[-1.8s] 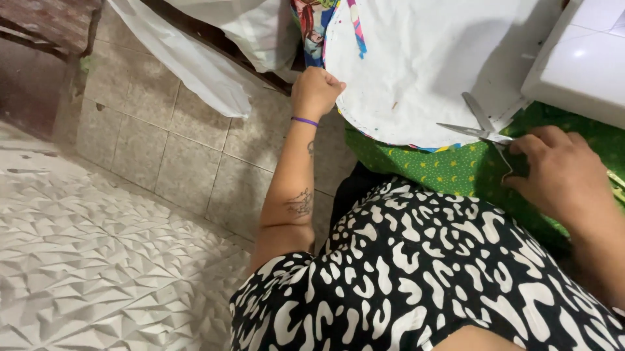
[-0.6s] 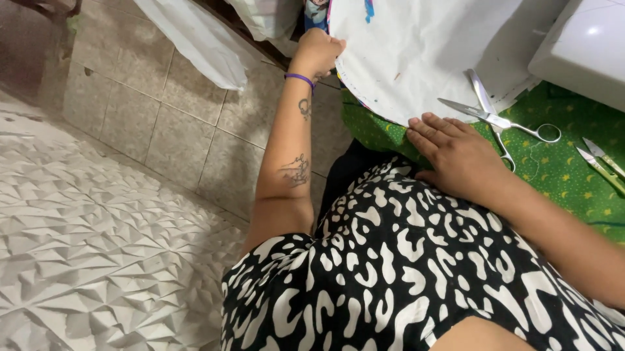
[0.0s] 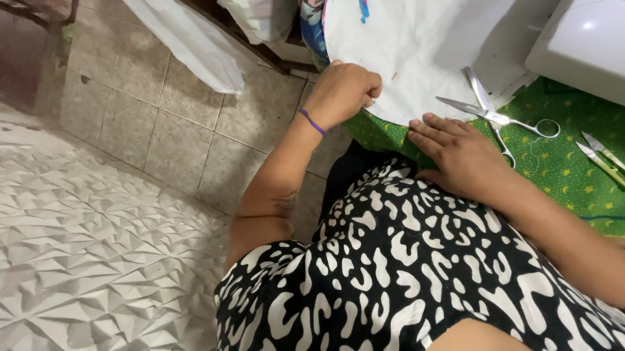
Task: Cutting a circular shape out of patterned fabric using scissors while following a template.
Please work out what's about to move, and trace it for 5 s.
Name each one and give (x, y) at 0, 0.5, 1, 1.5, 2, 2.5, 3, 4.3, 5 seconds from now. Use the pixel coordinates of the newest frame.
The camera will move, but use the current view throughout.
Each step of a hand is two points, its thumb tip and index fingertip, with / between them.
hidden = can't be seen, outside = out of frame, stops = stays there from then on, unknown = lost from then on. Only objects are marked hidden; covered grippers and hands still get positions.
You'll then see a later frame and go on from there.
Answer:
round patterned fabric piece with white backing: (425, 29) (422, 35) (453, 20) (453, 20) (453, 20) (453, 20) (453, 20) (453, 20) (451, 12)
left hand: (366, 95)/(369, 97) (371, 106)/(367, 105) (366, 8)/(361, 13) outside outside unknown
right hand: (418, 178)/(408, 131) (419, 174)/(410, 132) (424, 170)/(414, 141) (444, 144)/(422, 146) (438, 157)/(427, 153) (437, 159)/(428, 152) (437, 155)/(433, 152) (438, 148)/(430, 140) (436, 145)/(434, 140)

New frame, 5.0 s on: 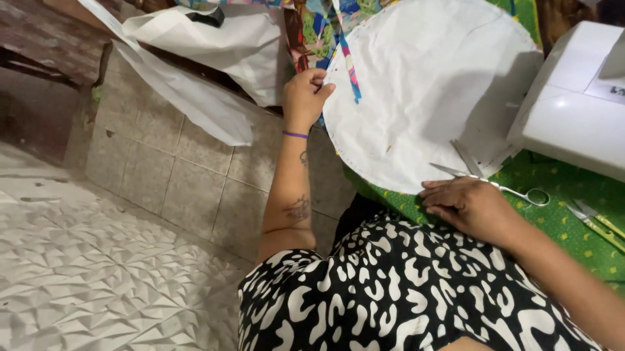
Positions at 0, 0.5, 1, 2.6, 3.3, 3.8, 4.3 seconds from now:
round patterned fabric piece with white backing: (430, 93) (426, 97) (427, 97) (431, 103) (431, 103) (413, 105) (415, 93)
silver scissors: (483, 181) (483, 181) (483, 181) (483, 181) (478, 184) (509, 202) (528, 211)
left hand: (332, 85)/(325, 75) (339, 69)/(329, 76) (321, 51)/(325, 57) outside (367, 90)/(362, 81) (334, 148)/(327, 143) (340, 150)/(339, 150)
right hand: (427, 214)/(426, 209) (428, 219)/(426, 215) (431, 221)/(427, 216) (434, 219)/(430, 217) (478, 197)/(471, 189) (510, 208)/(506, 194) (460, 167)/(461, 166)

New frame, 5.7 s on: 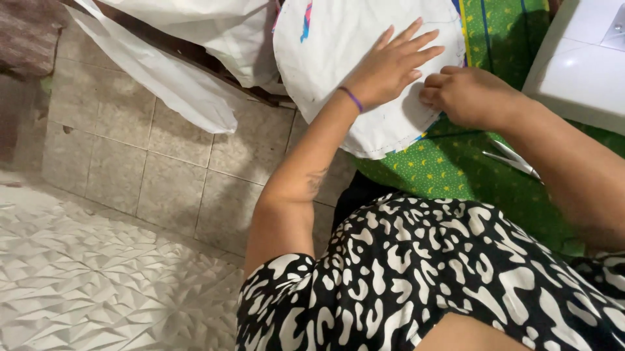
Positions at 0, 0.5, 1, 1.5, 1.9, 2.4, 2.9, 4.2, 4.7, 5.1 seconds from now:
round patterned fabric piece with white backing: (366, 57) (363, 64) (372, 73) (370, 60) (374, 69) (369, 67) (372, 71) (387, 71) (358, 86) (348, 87)
left hand: (417, 72)/(442, 51) (430, 73)/(427, 25) (434, 78)/(444, 51) (369, 83)/(375, 69) (341, 152)/(336, 153) (347, 148)/(338, 145) (341, 143)/(340, 148) (352, 152)/(352, 153) (307, 140)/(303, 111) (279, 116)/(287, 90)
right hand: (447, 103)/(425, 100) (397, 47)/(382, 47) outside (436, 52)/(441, 43) (426, 146)/(425, 135) (406, 148)/(409, 140) (364, 156)/(372, 142) (351, 150)/(365, 142) (442, 135)/(430, 115) (441, 136)/(440, 128)

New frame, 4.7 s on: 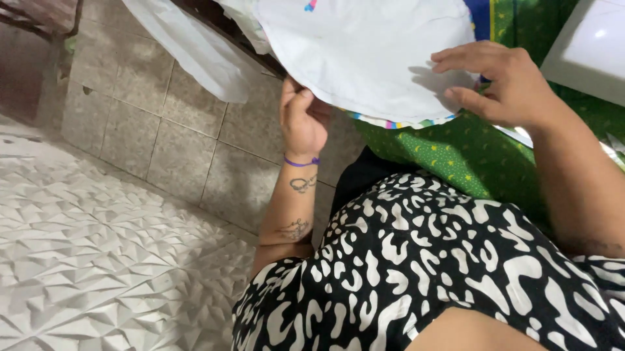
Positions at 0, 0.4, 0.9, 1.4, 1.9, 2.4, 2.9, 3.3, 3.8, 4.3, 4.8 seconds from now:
round patterned fabric piece with white backing: (369, 47) (363, 48) (372, 57) (447, 31) (439, 45) (441, 48) (443, 44) (431, 52) (426, 58) stops
left hand: (308, 91)/(307, 61) (281, 61)/(291, 31) (281, 50)/(289, 15) (310, 46)/(309, 42) (446, 137)/(458, 118) (450, 124)/(449, 125) (442, 128)/(438, 130) (391, 134)/(393, 139) (479, 131)/(485, 120) (480, 124)/(476, 120) (462, 125)/(462, 127)
right hand: (447, 92)/(437, 72) (448, 101)/(447, 89) (482, 99)/(480, 68) (524, 94)/(536, 93) (489, 120)/(508, 111) (469, 125)/(494, 114) (512, 92)/(511, 97) (504, 98)/(505, 104) (491, 123)/(493, 124) (478, 120)/(479, 122) (498, 107)/(490, 114)

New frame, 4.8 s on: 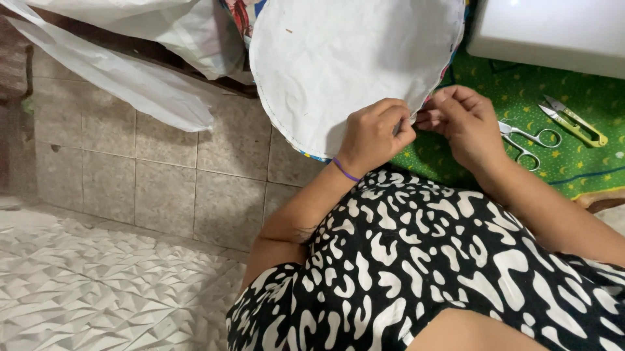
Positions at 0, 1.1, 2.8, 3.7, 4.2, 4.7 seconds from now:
round patterned fabric piece with white backing: (353, 60) (328, 55) (278, 60) (329, 43) (327, 36) (327, 35)
left hand: (405, 118)/(405, 121) (309, 94)/(310, 98) (128, 39)/(141, 40) (370, 95)/(359, 74) (393, 101)/(390, 100) (400, 85)/(391, 85)
right hand: (436, 94)/(432, 101) (411, 97)/(415, 102) (389, 11)/(381, 17) unknown

